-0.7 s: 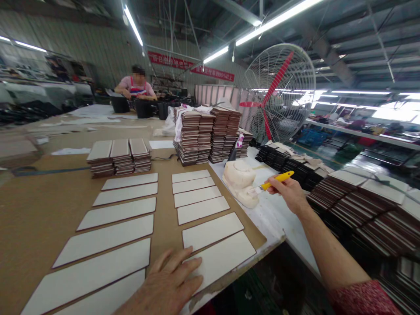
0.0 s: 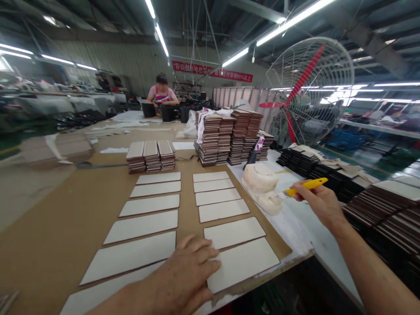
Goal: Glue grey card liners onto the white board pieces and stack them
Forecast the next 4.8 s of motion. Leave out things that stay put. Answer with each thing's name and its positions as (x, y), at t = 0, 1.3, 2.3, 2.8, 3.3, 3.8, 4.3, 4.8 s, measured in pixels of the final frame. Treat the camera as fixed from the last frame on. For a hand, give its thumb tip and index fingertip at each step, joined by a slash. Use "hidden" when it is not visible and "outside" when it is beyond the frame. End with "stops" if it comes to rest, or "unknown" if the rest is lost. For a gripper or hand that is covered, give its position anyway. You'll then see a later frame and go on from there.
yellow-handled glue brush: (301, 187) (212, 166) (223, 167) (229, 165) (231, 164) (233, 160) stops
left hand: (210, 293)/(224, 270) (193, 186)/(195, 184) (193, 186)/(195, 185) (196, 184)/(198, 182) (200, 185)/(202, 184) (201, 185)/(201, 185) (201, 185)/(201, 184) (196, 185)/(199, 182)
right hand: (292, 186)/(293, 188) (213, 159)/(212, 161) (221, 161)/(222, 163) (225, 160)/(226, 162) (226, 160)/(228, 162) (229, 159)/(232, 160) (231, 158)/(235, 158) (228, 154)/(230, 156)

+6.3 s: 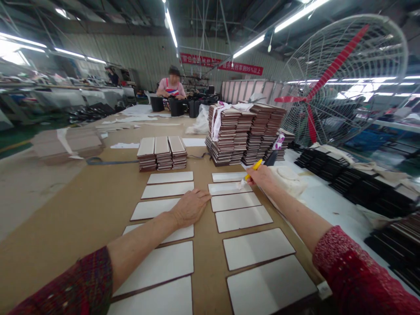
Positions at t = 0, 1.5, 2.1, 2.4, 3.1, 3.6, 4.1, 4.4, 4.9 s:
yellow-handled glue brush: (251, 172) (241, 189) (266, 186) (269, 185) (245, 208) (258, 206) (282, 203) (291, 203) (267, 243)
left hand: (205, 203)/(213, 198) (204, 218)/(214, 213) (204, 218)/(214, 213) (204, 217)/(214, 213) (207, 243)/(219, 232) (208, 243)/(219, 235) (208, 242)/(219, 234) (208, 243)/(220, 233) (218, 292)/(230, 275)
right hand: (246, 169)/(249, 171) (236, 183)/(237, 186) (261, 183)/(262, 188) (266, 181)/(268, 187) (241, 200)/(243, 202) (254, 199)/(255, 202) (276, 197)/(278, 201) (286, 196)/(287, 199) (264, 233)/(267, 234)

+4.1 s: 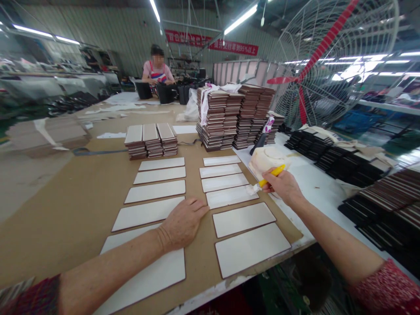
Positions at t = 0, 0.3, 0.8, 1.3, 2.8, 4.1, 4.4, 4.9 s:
yellow-handled glue brush: (267, 179) (273, 178) (249, 211) (254, 209) (262, 244) (308, 230) (325, 228) (224, 160)
left hand: (199, 217)/(210, 210) (198, 217)/(210, 209) (207, 254)/(218, 241) (207, 255)/(219, 241) (205, 298)/(223, 276) (204, 297)/(223, 278) (206, 295)/(223, 278) (141, 217)/(155, 211)
right hand: (262, 175)/(263, 178) (270, 172)/(270, 175) (245, 202)/(250, 205) (249, 202)/(252, 206) (257, 233)/(259, 237) (301, 221)/(303, 224) (311, 216)/(316, 219) (222, 153)/(222, 155)

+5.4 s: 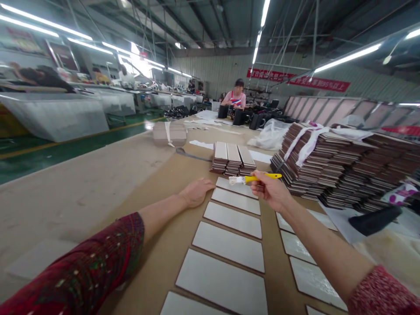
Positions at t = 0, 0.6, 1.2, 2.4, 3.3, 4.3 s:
yellow-handled glue brush: (255, 179) (241, 175) (237, 176) (238, 175) (265, 183) (246, 187)
left hand: (207, 190)/(216, 188) (207, 190)/(217, 186) (207, 190)/(217, 186) (207, 190)/(217, 187) (206, 190)/(217, 187) (200, 200)/(212, 200)
right hand: (256, 172)/(252, 174) (242, 171)/(240, 172) (236, 170)/(234, 173) (237, 169)/(236, 173) (261, 177)/(262, 182) (246, 183)/(244, 184)

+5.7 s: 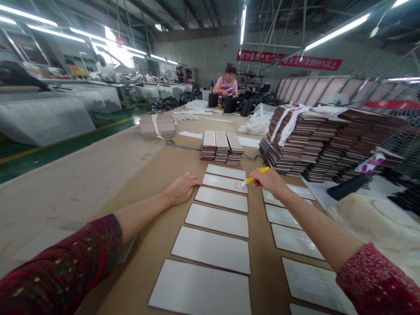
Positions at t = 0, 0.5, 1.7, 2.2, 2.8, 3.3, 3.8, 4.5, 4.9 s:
yellow-handled glue brush: (254, 177) (247, 167) (256, 178) (249, 179) (216, 189) (236, 192) (263, 197) (227, 185) (225, 186)
left hand: (192, 186)/(203, 186) (192, 186)/(203, 185) (191, 187)/(203, 186) (185, 196)/(197, 195) (183, 202)/(196, 202) stops
right hand: (249, 170)/(251, 177) (245, 165)/(243, 166) (254, 176)/(254, 179) (247, 176)/(244, 177) (216, 186)/(214, 189) (237, 189)/(236, 196) (261, 193)/(261, 198) (229, 175)/(225, 181) (224, 184)/(224, 183)

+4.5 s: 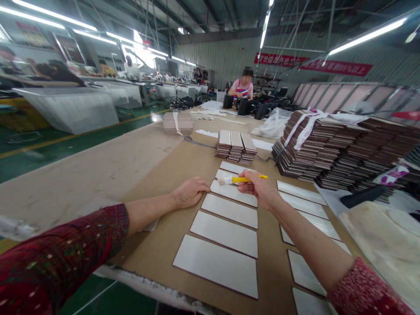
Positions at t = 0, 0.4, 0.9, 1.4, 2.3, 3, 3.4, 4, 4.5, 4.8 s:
yellow-handled glue brush: (242, 179) (240, 180) (236, 186) (263, 192) (246, 200) (229, 202) (247, 207) (277, 215) (237, 198) (234, 201)
left hand: (200, 192)/(212, 193) (200, 192)/(211, 194) (200, 192)/(211, 193) (200, 192)/(211, 193) (193, 203)/(204, 207) (190, 208)/(203, 210) stops
right hand: (244, 171)/(240, 176) (239, 178)/(238, 178) (233, 185)/(232, 184) (259, 192)/(258, 191) (247, 196)/(243, 196) (225, 200)/(223, 201) unknown

